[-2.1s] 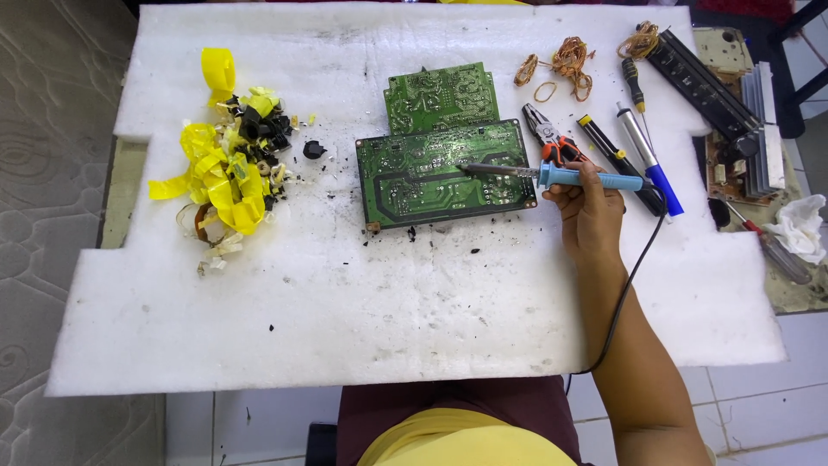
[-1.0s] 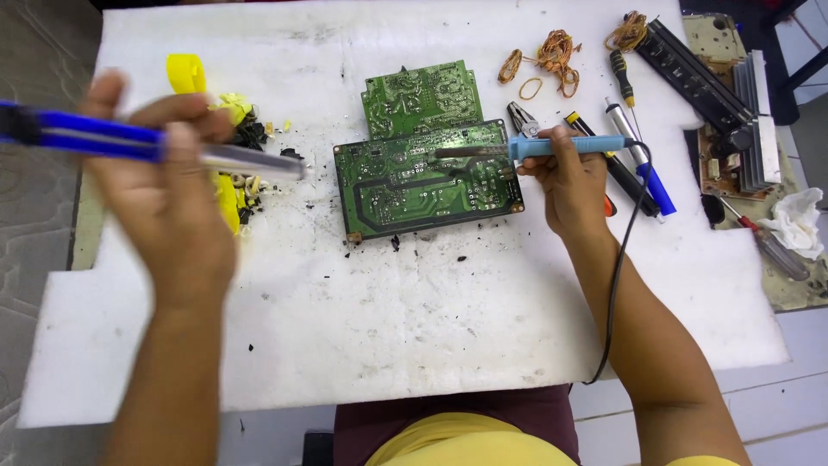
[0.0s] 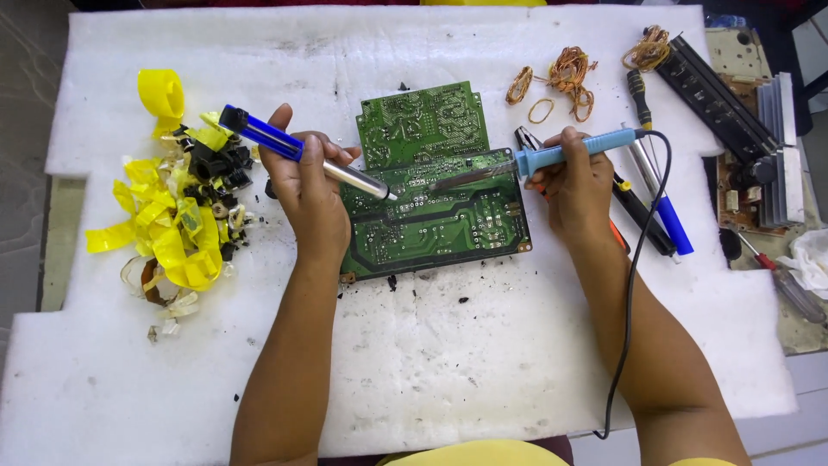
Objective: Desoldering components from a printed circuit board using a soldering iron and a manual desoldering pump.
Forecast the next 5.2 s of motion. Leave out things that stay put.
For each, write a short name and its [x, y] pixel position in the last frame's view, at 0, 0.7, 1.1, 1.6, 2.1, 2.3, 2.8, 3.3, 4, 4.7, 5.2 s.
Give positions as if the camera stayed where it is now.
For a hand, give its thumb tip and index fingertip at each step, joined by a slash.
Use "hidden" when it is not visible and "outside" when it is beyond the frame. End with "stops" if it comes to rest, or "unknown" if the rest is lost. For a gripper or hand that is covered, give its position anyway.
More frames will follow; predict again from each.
light blue soldering iron: [536, 160] [530, 166] [524, 172] [525, 170] [516, 173] [527, 165] [524, 169] [525, 169] [527, 167] [529, 168] [537, 165]
blue and silver desoldering pump: [308, 154] [333, 160] [343, 160] [289, 182] [318, 167] [331, 164] [348, 159] [312, 157] [338, 142] [373, 127] [349, 151]
left hand: [309, 138]/[287, 112] [341, 147]/[320, 118] [354, 148]/[335, 116] [248, 148]/[294, 135] [304, 152]/[294, 117] [322, 150]/[307, 118] [359, 152]/[336, 117] [264, 112]/[331, 153] [325, 121]/[324, 96] [389, 118]/[380, 82] [325, 111]/[364, 145]
right hand: [567, 132]/[545, 147] [564, 140]/[543, 152] [553, 140]/[534, 154] [556, 140]/[535, 153] [547, 147]/[526, 158] [563, 141]/[543, 151] [560, 146]/[538, 153] [560, 142]/[538, 151] [562, 142]/[540, 152] [558, 141]/[541, 153] [570, 139]/[546, 150]

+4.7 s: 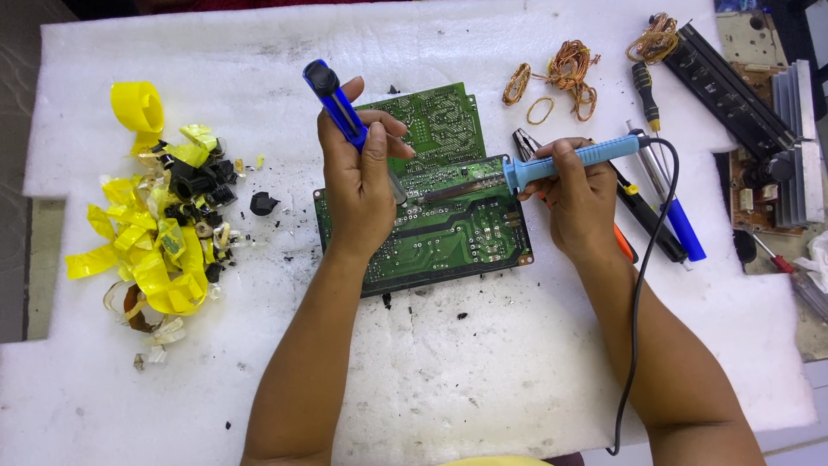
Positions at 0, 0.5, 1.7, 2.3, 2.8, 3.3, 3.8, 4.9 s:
light blue soldering iron: [528, 172] [537, 168] [544, 167] [529, 173] stops
blue and silver desoldering pump: [357, 137] [332, 165] [389, 149] [306, 155] [331, 160] [368, 139] [313, 166] [323, 158]
left hand: [374, 127]/[363, 88] [304, 123]/[347, 157] [408, 144]/[402, 107] [289, 132]/[305, 111] [319, 148]/[307, 111] [389, 132]/[376, 94] [238, 133]/[334, 171] [307, 142]/[328, 125]
right hand: [559, 142]/[541, 155] [572, 140]/[546, 151] [575, 134]/[560, 148] [563, 143]/[542, 158] [554, 148]/[537, 160] [554, 147]/[537, 159] [559, 149]/[535, 155] [563, 145]/[543, 156]

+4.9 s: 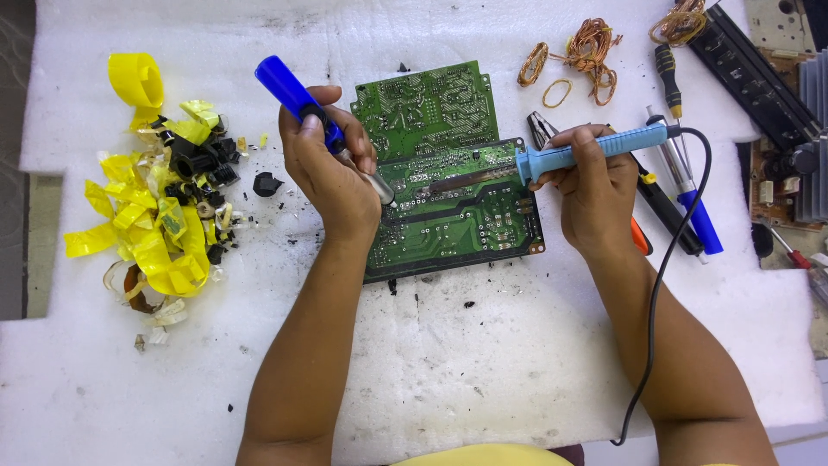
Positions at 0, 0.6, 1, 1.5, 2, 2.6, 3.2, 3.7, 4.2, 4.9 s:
blue and silver desoldering pump: [331, 137] [360, 117] [351, 114] [312, 141] [328, 148] [331, 135] [388, 115] [343, 146] [307, 131] [335, 129]
left hand: [314, 120]/[336, 102] [382, 108]/[375, 77] [374, 100]/[373, 76] [227, 130]/[338, 158] [241, 133]/[350, 164] [321, 118]/[329, 97] [413, 118]/[395, 73] [276, 132]/[361, 163] [293, 112]/[305, 91] [322, 118]/[334, 95]
right hand: [581, 130]/[559, 142] [567, 136]/[548, 148] [564, 138]/[545, 149] [563, 138]/[545, 150] [562, 139]/[545, 151] [562, 140]/[543, 151] [598, 126]/[577, 137] [582, 131]/[563, 143] [583, 131]/[564, 140] [590, 128]/[568, 139]

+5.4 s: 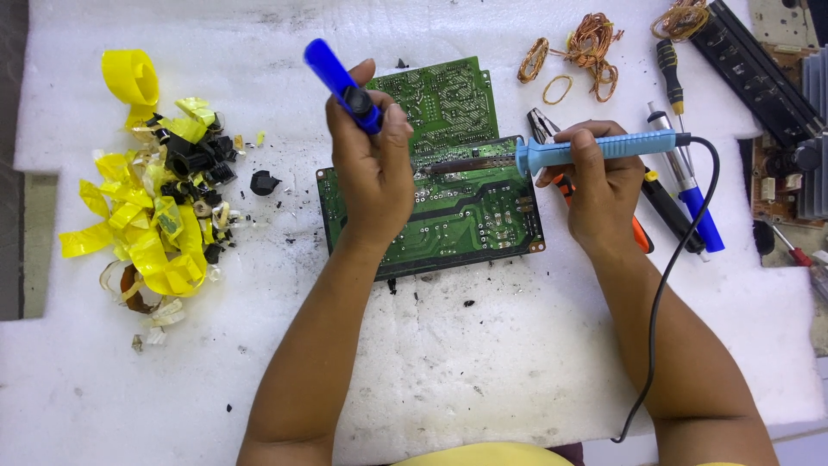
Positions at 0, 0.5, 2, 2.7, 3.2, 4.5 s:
blue and silver desoldering pump: [367, 118] [319, 135] [383, 120] [327, 138] [336, 129] [333, 119]
left hand: [393, 114]/[374, 73] [239, 134]/[339, 143] [402, 118]/[396, 79] [280, 105]/[338, 128] [314, 112]/[327, 87] [309, 105]/[370, 113]

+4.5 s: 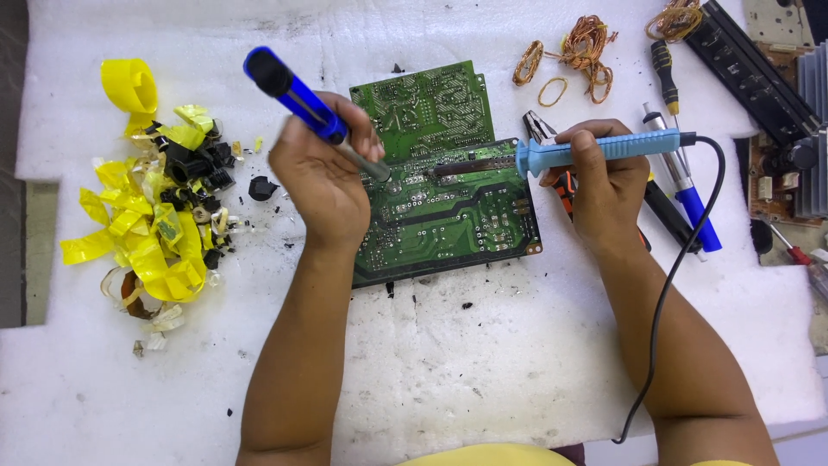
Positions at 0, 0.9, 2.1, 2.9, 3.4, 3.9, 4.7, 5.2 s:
blue and silver desoldering pump: [329, 126] [326, 130] [333, 124] [302, 140] [346, 130] [386, 123] [319, 141] [332, 132]
left hand: [305, 112]/[365, 119] [302, 118]/[328, 97] [280, 123]/[353, 112] [277, 120]/[280, 83] [335, 124]/[344, 97] [411, 127]/[404, 94] [266, 113]/[335, 138] [307, 113]/[320, 86]

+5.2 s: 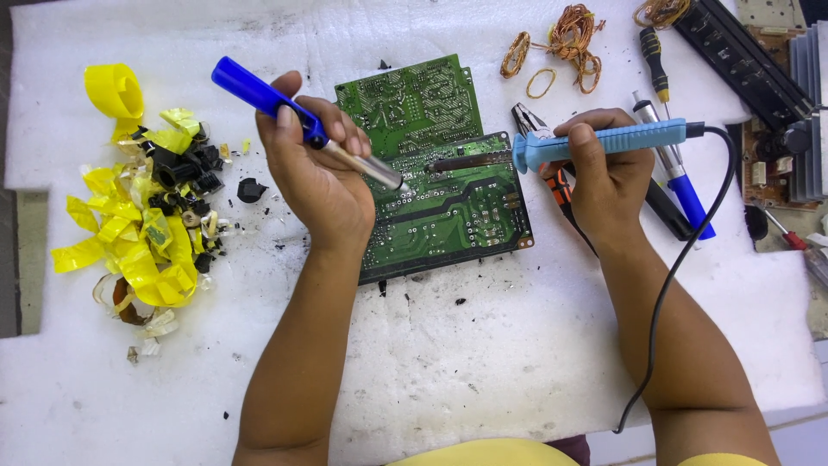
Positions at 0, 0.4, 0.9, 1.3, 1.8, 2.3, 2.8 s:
blue and silver desoldering pump: [314, 131] [338, 125] [377, 115] [353, 134] [326, 135] [343, 125] [358, 121]
left hand: [288, 112]/[300, 85] [324, 117]/[337, 88] [400, 116]/[384, 67] [290, 149]/[376, 134] [308, 102]/[320, 70] [324, 119]/[339, 89] [365, 120]/[364, 85]

